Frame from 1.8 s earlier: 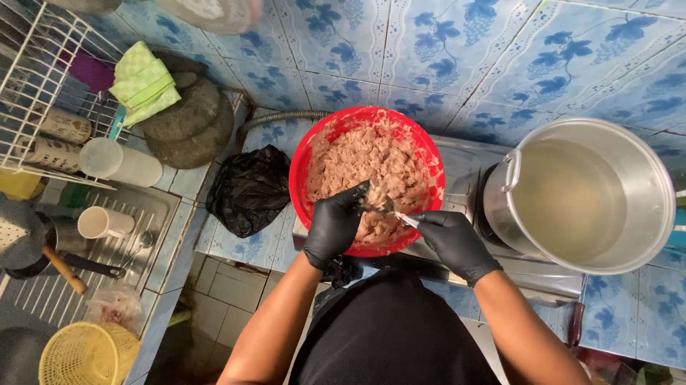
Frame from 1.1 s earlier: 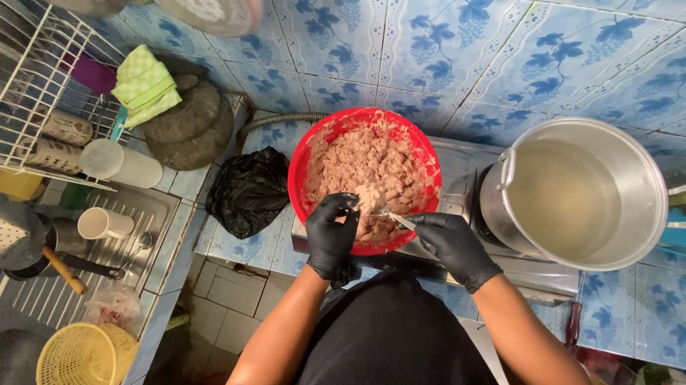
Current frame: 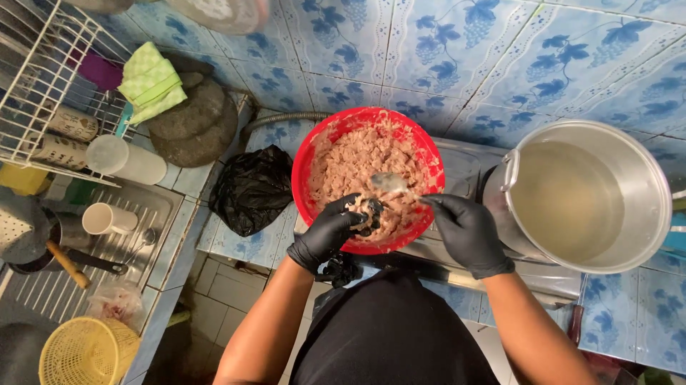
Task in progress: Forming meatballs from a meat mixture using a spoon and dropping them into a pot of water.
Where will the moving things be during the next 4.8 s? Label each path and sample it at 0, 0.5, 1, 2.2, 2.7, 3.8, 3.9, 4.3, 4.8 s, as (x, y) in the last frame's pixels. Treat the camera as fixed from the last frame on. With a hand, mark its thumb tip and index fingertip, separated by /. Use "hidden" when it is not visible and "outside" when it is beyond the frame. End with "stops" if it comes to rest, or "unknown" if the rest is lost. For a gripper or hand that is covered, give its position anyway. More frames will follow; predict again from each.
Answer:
metal spoon: (409, 192) (405, 203) (384, 212) (390, 203) (403, 202) (407, 182) (411, 179) (379, 219) (397, 205)
pink meatball: (361, 207) (343, 207) (337, 209) (358, 203) (358, 205) (362, 202) (358, 201) (356, 197) (353, 199)
left hand: (365, 218)/(371, 194) (348, 188)/(352, 179) (342, 185)/(339, 181) (363, 192)/(366, 183) (368, 207)/(355, 191) (363, 184)/(370, 175) (351, 175)/(363, 176) (347, 175)/(355, 174) (351, 175)/(363, 160)
right hand: (434, 202)/(423, 195) (427, 217)/(416, 210) (395, 224)/(393, 228) (414, 210)/(401, 196) (433, 212)/(418, 198) (433, 211)/(419, 194) (438, 209)/(425, 190) (411, 239)/(399, 231) (431, 229)/(421, 220)

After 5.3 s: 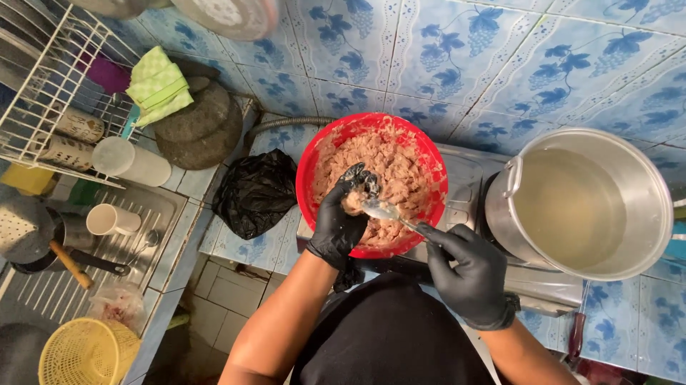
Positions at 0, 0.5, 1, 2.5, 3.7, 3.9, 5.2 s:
metal spoon: (399, 219) (406, 219) (399, 219) (407, 202) (395, 210) (399, 208) (403, 212)
pink meatball: (356, 201) (367, 206) (365, 204) (355, 204) (372, 205) (374, 204) (360, 214)
left hand: (350, 184)/(365, 174) (367, 187)/(375, 169) (360, 185)/(380, 173) (325, 170)/(364, 154) (357, 158)/(368, 184) (360, 173)/(380, 179) (321, 172)/(367, 164)
right hand: (432, 240)/(421, 226) (434, 237)/(426, 223) (430, 237)/(420, 224) (439, 234)/(427, 213) (422, 226)/(410, 212) (428, 227)/(414, 212) (437, 237)/(422, 224)

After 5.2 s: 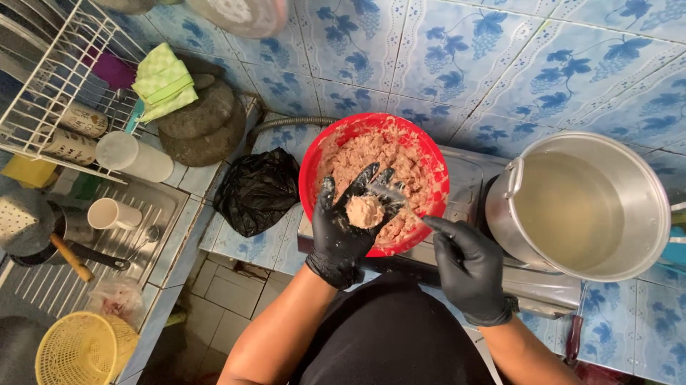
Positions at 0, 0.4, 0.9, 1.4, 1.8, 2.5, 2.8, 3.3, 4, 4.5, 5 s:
metal spoon: (407, 209) (390, 218) (409, 208) (422, 214) (423, 229) (417, 231) (431, 220) (409, 239) (420, 216) (425, 208) (425, 213)
pink meatball: (364, 211) (365, 216) (371, 211) (392, 222) (398, 222) (388, 225) (384, 220) (387, 220) (383, 221) (386, 217) (383, 222)
left hand: (326, 168)/(372, 161) (336, 176)/(381, 160) (346, 179)/(389, 166) (379, 189)/(406, 190) (374, 184)/(412, 188) (361, 182)/(409, 168) (358, 181)/(395, 170) (391, 253)/(370, 184) (366, 189)/(404, 196) (348, 185)/(401, 169) (341, 185)/(395, 160)
right hand: (440, 233)/(426, 220) (422, 247)/(407, 225) (442, 241)/(429, 217) (453, 240)/(442, 220) (455, 257)/(442, 235) (451, 259)/(440, 240) (461, 249)/(449, 232) (428, 256)/(416, 243) (450, 243)/(439, 224) (454, 239)/(444, 220) (456, 243)/(445, 225)

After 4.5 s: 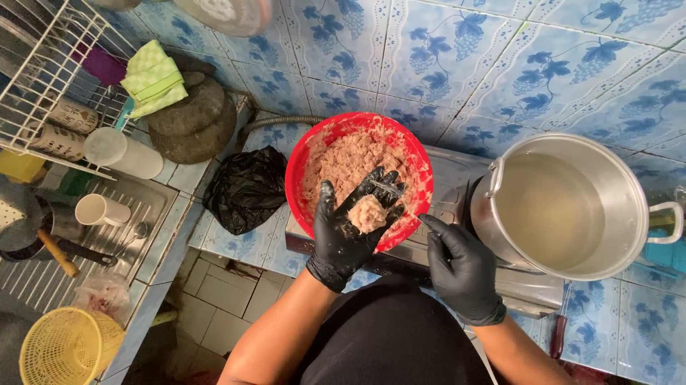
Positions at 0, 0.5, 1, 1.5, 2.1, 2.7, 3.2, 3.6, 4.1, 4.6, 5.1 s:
metal spoon: (405, 205) (405, 210) (403, 224) (415, 227) (402, 236) (414, 220) (416, 221) (406, 224) (397, 240) (395, 240) (414, 218)
pink meatball: (367, 214) (363, 218) (372, 228) (371, 223) (373, 215) (375, 224) (370, 219) (363, 219) (366, 224) (364, 233) (369, 224)
left hand: (328, 181)/(383, 166) (321, 182)/(376, 158) (343, 188)/(389, 191) (331, 177)/(396, 170) (334, 186)/(367, 163) (360, 185)/(401, 196) (350, 186)/(382, 194) (357, 199)/(375, 194) (324, 182)/(376, 167) (331, 209)/(364, 230) (318, 184)/(385, 155)
right hand: (433, 237)/(424, 218) (435, 240)/(423, 222) (434, 248)/(424, 231) (440, 245)/(431, 231) (420, 256)/(410, 239) (445, 241)/(437, 229) (452, 247)/(446, 236) (443, 249)/(434, 237) (432, 258)/(420, 247) (427, 261)/(417, 247) (452, 252)/(443, 237)

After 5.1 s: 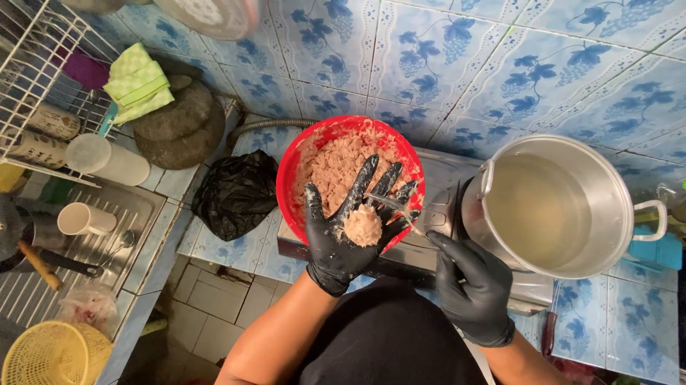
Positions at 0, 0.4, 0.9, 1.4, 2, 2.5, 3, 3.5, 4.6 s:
metal spoon: (407, 218) (399, 234) (409, 240) (560, 229) (560, 223) (571, 209) (452, 208) (392, 207) (377, 215)
pink meatball: (362, 226) (368, 217) (386, 214) (542, 195) (541, 212) hidden hidden hidden hidden
left hand: (310, 186)/(377, 156) (315, 185)/(372, 155) (342, 201)/(355, 172) (369, 194)/(373, 219) (441, 203)/(456, 200) (424, 199)/(436, 191) (365, 233)/(358, 188) (355, 214)/(350, 192) (343, 213)/(345, 192)
right hand: (445, 251)/(437, 237) (425, 261)/(417, 240) (436, 259)/(424, 251) (576, 272)/(570, 248) (569, 238)/(564, 230) (583, 233)/(578, 220) (479, 236)/(468, 221) (409, 224)/(403, 215) (393, 228)/(388, 221)

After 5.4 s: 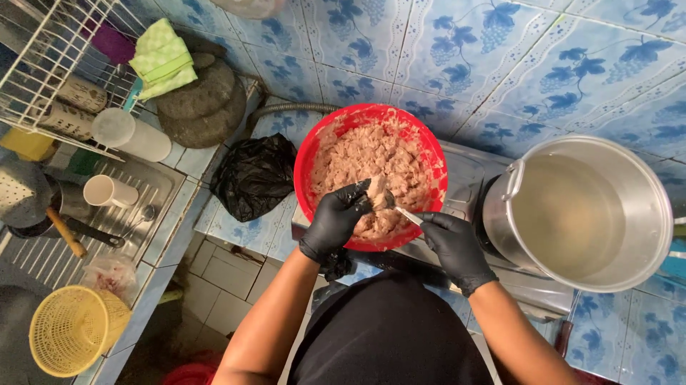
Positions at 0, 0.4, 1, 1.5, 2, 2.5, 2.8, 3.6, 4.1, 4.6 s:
metal spoon: (401, 211) (399, 213) (400, 208) (403, 210) (385, 218) (411, 206) (398, 211) (404, 221) (421, 208) (413, 210)
pink lump of meat mixture: (376, 190) (369, 194) (365, 192) (372, 197) (367, 198) (360, 205) (366, 201) (367, 189) (370, 192) hidden
left hand: (366, 201)/(368, 183) (359, 198)/(365, 182) (377, 205)/(358, 183) (373, 203)/(362, 186) (359, 181)/(373, 183) (361, 179)/(370, 183) (364, 178)/(370, 185) (357, 177)/(372, 170) (371, 186)/(375, 169) (367, 220)/(357, 195)
right hand: (424, 225)/(417, 218) (421, 227)/(415, 219) (425, 231)/(416, 218) (424, 233)/(414, 221) (408, 243)/(399, 236) (443, 235)/(434, 223) (424, 240)/(416, 230) (435, 248)/(433, 242) (453, 232)/(447, 227) (435, 228)/(426, 217)

